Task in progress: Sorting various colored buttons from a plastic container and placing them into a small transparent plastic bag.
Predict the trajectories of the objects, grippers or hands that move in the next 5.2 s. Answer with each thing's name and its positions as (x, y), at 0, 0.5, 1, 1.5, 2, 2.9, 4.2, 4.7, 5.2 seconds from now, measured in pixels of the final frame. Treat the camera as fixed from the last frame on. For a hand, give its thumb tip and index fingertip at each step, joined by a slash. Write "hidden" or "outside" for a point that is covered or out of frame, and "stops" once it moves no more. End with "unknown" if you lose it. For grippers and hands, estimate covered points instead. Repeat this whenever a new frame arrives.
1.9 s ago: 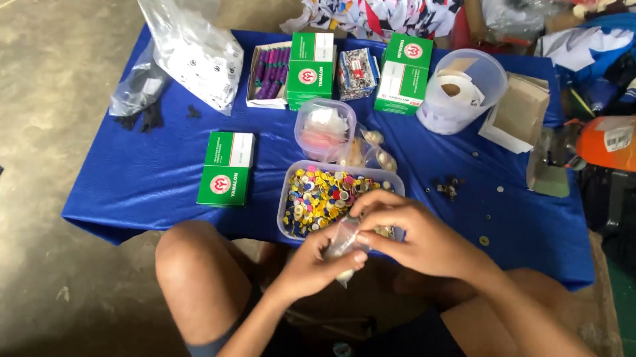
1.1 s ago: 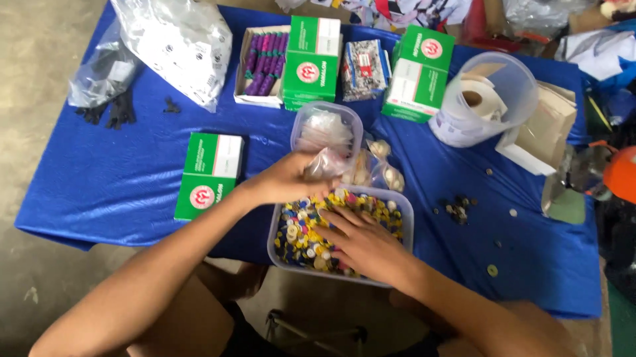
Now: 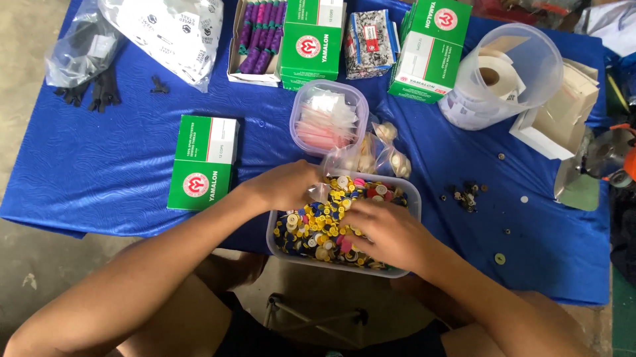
small transparent plastic bag: (318, 192) (318, 197) (323, 187) (334, 185) (345, 195) (334, 197) (303, 119) (357, 189) (345, 184)
left hand: (317, 202)/(327, 192) (302, 196)/(313, 191) (325, 197)/(327, 192) (344, 203)/(343, 197) (369, 213)/(368, 205) (351, 205)/(354, 194) (318, 125)/(307, 105) (364, 199)/(367, 186) (357, 202)/(358, 186)
right hand: (351, 235)/(344, 224) (346, 242)/(339, 235) (357, 209)/(351, 197) (358, 209)/(357, 202) (360, 204)/(358, 196) (366, 205)/(359, 202) (367, 214)/(365, 208) (372, 188)/(372, 179) (372, 222)/(372, 215)

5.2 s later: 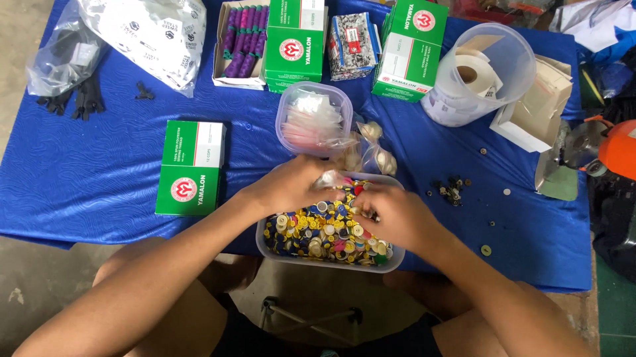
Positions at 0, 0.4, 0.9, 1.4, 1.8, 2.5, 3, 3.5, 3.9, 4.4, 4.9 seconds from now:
small transparent plastic bag: (331, 179) (325, 199) (333, 198) (342, 204) (353, 220) (340, 188) (339, 203) (341, 198) (326, 183) (304, 183) (312, 191)
small white button: hidden hidden hidden hidden (366, 207) (358, 196) (347, 202) hidden hidden hidden hidden
left hand: (343, 196)/(344, 181) (315, 208)/(320, 197) (338, 206)/(347, 194) (338, 208)/(349, 202) (356, 222)/(359, 217) (350, 199)/(353, 199) (362, 215)/(346, 204) (365, 205)/(357, 203) (340, 180)/(336, 188) (313, 187)/(313, 187) (291, 187)/(294, 187)
right hand: (360, 216)/(359, 210) (359, 207)/(360, 200) (370, 203)/(362, 196) (361, 218)/(361, 211) (372, 206)/(367, 204) (364, 204)/(360, 195) (354, 201)/(344, 198) (354, 200)/(342, 179) (372, 209)/(369, 200) (367, 209)/(368, 196) (366, 221)/(370, 200)

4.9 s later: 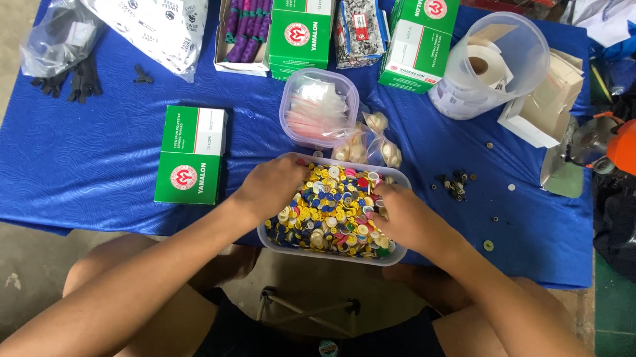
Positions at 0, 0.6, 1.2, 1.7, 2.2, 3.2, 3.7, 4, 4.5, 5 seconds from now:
small transparent plastic bag: (315, 182) (322, 191) (320, 195) hidden hidden (337, 194) (340, 191) (328, 176) (311, 207) (317, 222)
left hand: (294, 178)/(296, 178) (310, 200)/(308, 198) (321, 201)/(323, 192) (321, 227)/(323, 222) (327, 229)/(331, 221) (363, 215)/(358, 177) (368, 201)/(367, 189) (337, 174)/(347, 178) (311, 229)/(314, 213) (310, 241)/(310, 235)
right hand: (369, 214)/(374, 194) (353, 235)/(370, 195) (351, 223)/(343, 211) (362, 210)/(363, 207) (361, 213)/(352, 212) (356, 197)/(346, 184) (354, 196)/(343, 185) (358, 211)/(348, 207) (337, 244)/(323, 234) (334, 243)/(328, 239)

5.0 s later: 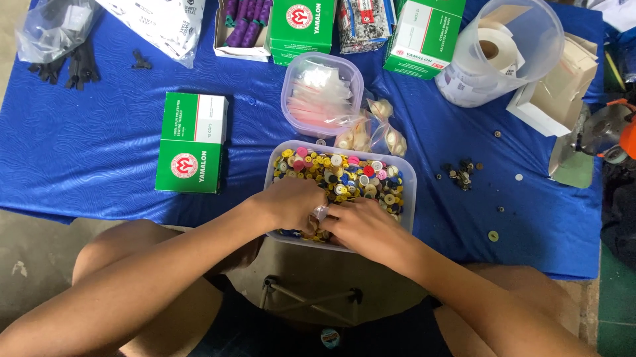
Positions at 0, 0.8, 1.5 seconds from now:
small transparent plastic bag: (319, 212) (323, 208) (328, 169)
small white button: hidden (331, 216) (353, 179)
left hand: (312, 231)/(312, 225) (329, 231)/(319, 221) (346, 183)/(350, 177)
right hand: (336, 233)/(330, 229) (334, 219)/(327, 213) (352, 191)/(350, 182)

